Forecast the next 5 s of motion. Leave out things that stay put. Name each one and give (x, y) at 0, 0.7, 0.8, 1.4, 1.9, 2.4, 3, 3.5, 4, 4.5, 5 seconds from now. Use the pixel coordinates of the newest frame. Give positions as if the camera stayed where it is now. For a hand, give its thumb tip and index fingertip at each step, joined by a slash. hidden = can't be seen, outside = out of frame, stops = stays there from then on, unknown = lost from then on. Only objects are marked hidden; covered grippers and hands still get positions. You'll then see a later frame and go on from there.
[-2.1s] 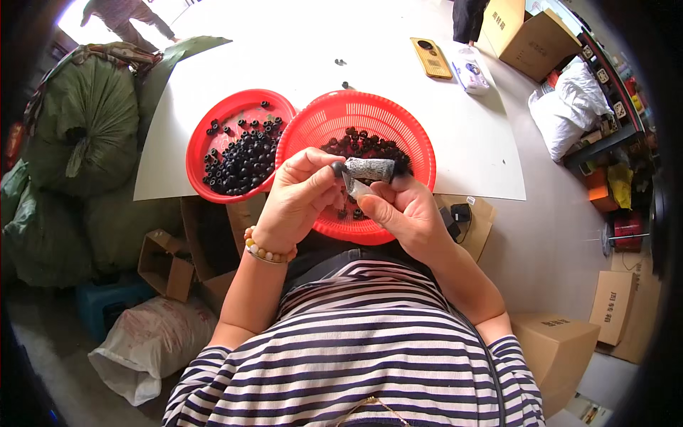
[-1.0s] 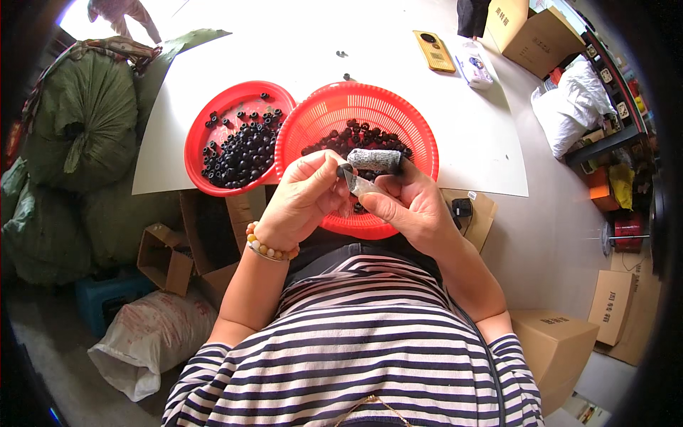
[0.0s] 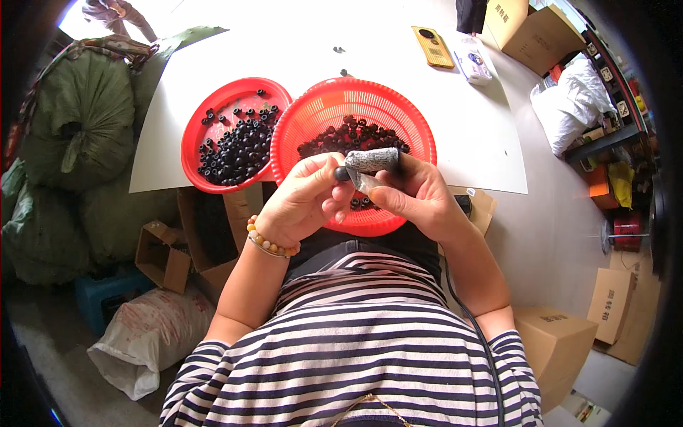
small metal blade: (364, 181) (366, 161) (363, 159) (381, 150) (389, 152) (397, 144) (396, 143) (387, 150) (368, 165) (350, 169) (348, 172)
small black rubber tip: hidden hidden hidden hidden hidden hidden hidden (361, 165) (341, 143) (339, 152) (332, 154)
left hand: (329, 156)/(340, 175) (334, 156)/(345, 173) (339, 159)/(354, 176) (239, 136)/(242, 136) (272, 139)/(269, 133) (347, 192)/(351, 189) (346, 196)/(353, 190) (356, 166)/(358, 153) (326, 140)/(344, 128) (324, 153)/(330, 143) (319, 154)/(326, 147)
right hand: (382, 191)/(360, 162) (381, 174)/(360, 147) (364, 172)/(352, 153) (379, 160)/(372, 148) (383, 161)/(378, 145) (390, 155)/(388, 138) (396, 150)/(382, 144) (394, 151)/(377, 145) (372, 180)/(362, 144) (354, 181)/(351, 156) (354, 186)/(346, 158)

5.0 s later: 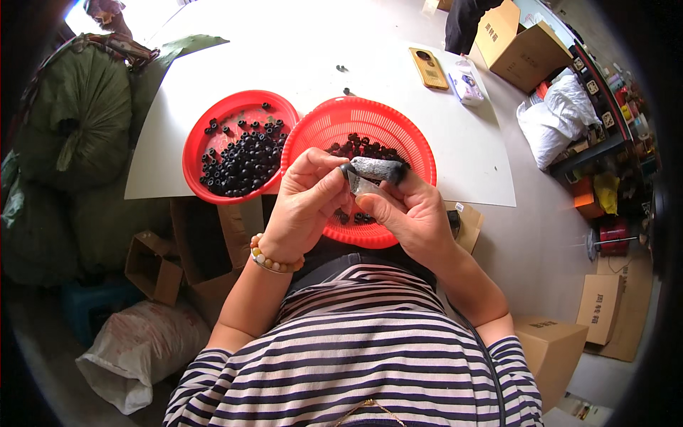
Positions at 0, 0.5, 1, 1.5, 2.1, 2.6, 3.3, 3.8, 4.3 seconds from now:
small metal blade: (363, 187) (367, 178) (378, 165) (379, 166) (381, 176) stops
small black rubber tip: (347, 170) (352, 170) (357, 179) (339, 167) hidden hidden hidden hidden hidden
left hand: (335, 170)/(341, 163) (345, 171)/(348, 165) (341, 166)/(357, 179) (325, 161)/(338, 170) (227, 159)/(226, 158) (348, 198)/(344, 196) (347, 222)/(335, 217) (344, 233)/(351, 220) (330, 163)/(344, 143)
right hand: (369, 200)/(361, 174) (369, 188)/(363, 170) (375, 172)/(363, 164) (381, 172)/(369, 167) (375, 183)/(370, 172) (384, 178)/(378, 168) (383, 179)/(378, 167) (380, 180)/(376, 171) (391, 180)/(378, 173)

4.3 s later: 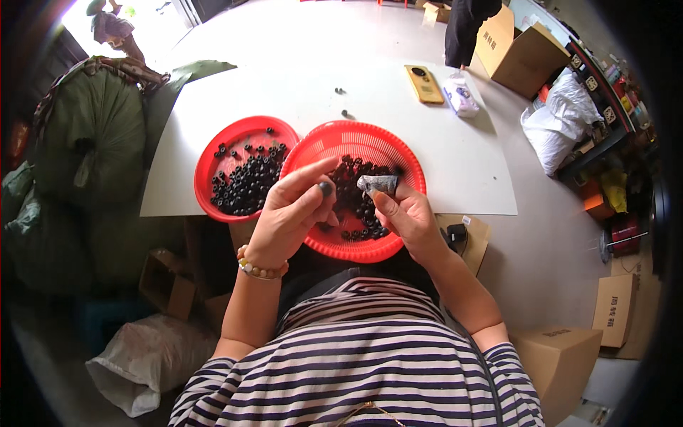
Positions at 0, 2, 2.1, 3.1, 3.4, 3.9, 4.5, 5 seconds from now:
small metal blade: (371, 192) (355, 204) (355, 205) (355, 215) (357, 212) (357, 216) (363, 231) (370, 235)
small black rubber tip: (324, 189) (334, 195) (335, 195) (341, 208) (339, 203) (343, 207) (350, 223) (355, 230)
left hand: (319, 185)/(333, 166) (323, 191)/(326, 192) (323, 191)/(327, 192) (328, 200)/(331, 206) (327, 197)/(331, 200) (330, 196)/(337, 201) (341, 211)/(343, 215) (351, 219)/(357, 223)
right hand: (378, 198)/(367, 192) (360, 212)/(352, 190) (360, 214)/(353, 189) (364, 223)/(352, 196) (369, 226)/(353, 196) (366, 228)/(354, 200) (373, 242)/(357, 211) (380, 246)/(363, 218)

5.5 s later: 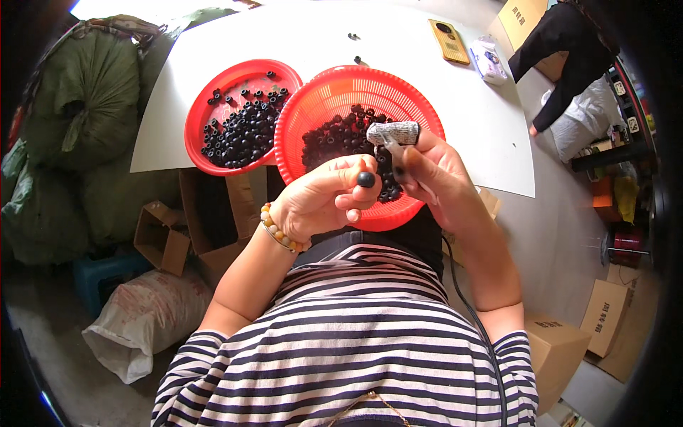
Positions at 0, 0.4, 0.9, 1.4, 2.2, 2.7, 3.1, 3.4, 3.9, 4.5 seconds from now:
small metal blade: (396, 151) (382, 139) (372, 179) (375, 179) (378, 176) (374, 181) (392, 143) (376, 132) (402, 138) (410, 139)
small black rubber tip: (366, 179) (364, 175) (357, 164) (358, 165) (356, 166) (357, 169) (361, 165) (356, 167) hidden hidden
left hand: (362, 166)/(366, 173) (358, 160)/(362, 168) (345, 147)/(352, 154) (347, 149)/(353, 154) (347, 150)/(351, 156) (348, 152)/(354, 154) (352, 152)/(355, 157) (343, 152)/(344, 157) (203, 131)/(204, 135) (339, 160)/(338, 152)
right hand: (407, 153)/(384, 143) (380, 152)/(370, 131) (385, 188)/(371, 151) (387, 190)/(371, 155) (391, 188)/(373, 154) (387, 189)/(371, 157) (402, 144)/(381, 137) (376, 138)/(368, 123) (394, 145)/(390, 129) (399, 147)/(397, 130)

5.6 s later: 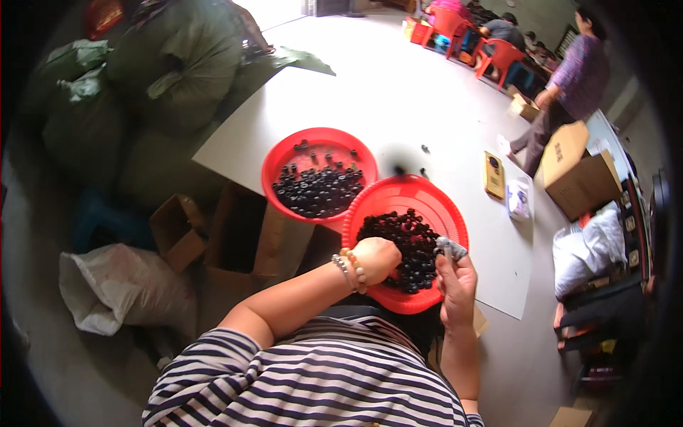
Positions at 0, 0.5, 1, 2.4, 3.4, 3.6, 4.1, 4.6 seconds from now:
small metal blade: (448, 254) (444, 256) (434, 252) (415, 259) (418, 255) (416, 254) (431, 246) (439, 226)
left hand: (379, 270)/(378, 269) (377, 265)/(375, 261) (422, 265)/(419, 255) (402, 235)/(410, 230) (406, 235)/(410, 235) (403, 232)/(405, 234) (396, 220)/(410, 233) (397, 227)/(406, 234)
right hand: (439, 257)/(443, 244) (436, 259)/(437, 245) (436, 261)/(431, 240) (419, 272)/(420, 248) (421, 265)/(419, 245) (420, 263)/(420, 242) (439, 254)/(427, 240) (441, 233)/(433, 225)

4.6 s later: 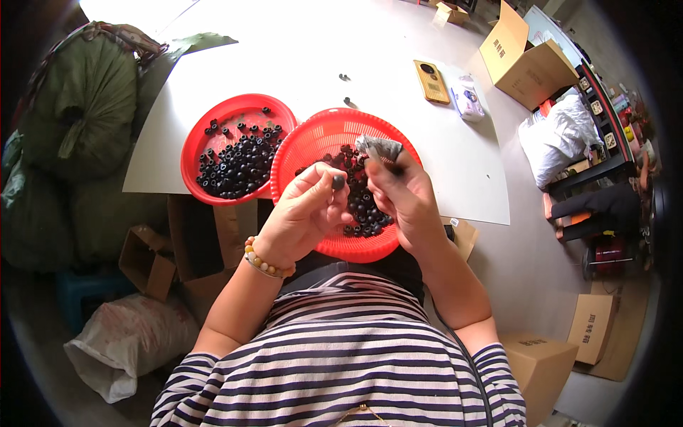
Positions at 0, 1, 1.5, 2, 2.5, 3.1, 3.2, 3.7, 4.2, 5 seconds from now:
small metal blade: (374, 156) (352, 198) (355, 199) (349, 198) (350, 199) (353, 199) (357, 198) (386, 179) (372, 190) (361, 213)
small black rubber tip: (338, 183) (339, 184) (339, 187) (337, 187) (337, 187) (341, 186) (339, 188) (348, 201) stops
left hand: (325, 174)/(340, 177) (333, 189)/(339, 177) (333, 192)/(338, 180) unknown
right hand: (378, 163)/(368, 156) (365, 209)/(353, 185) (366, 208)/(354, 190) (364, 207)/(351, 185) (365, 209)/(351, 189) (367, 208)/(353, 189) (368, 207)/(354, 191) (366, 197)/(365, 159) (383, 197)/(358, 187) (379, 222)/(358, 196)

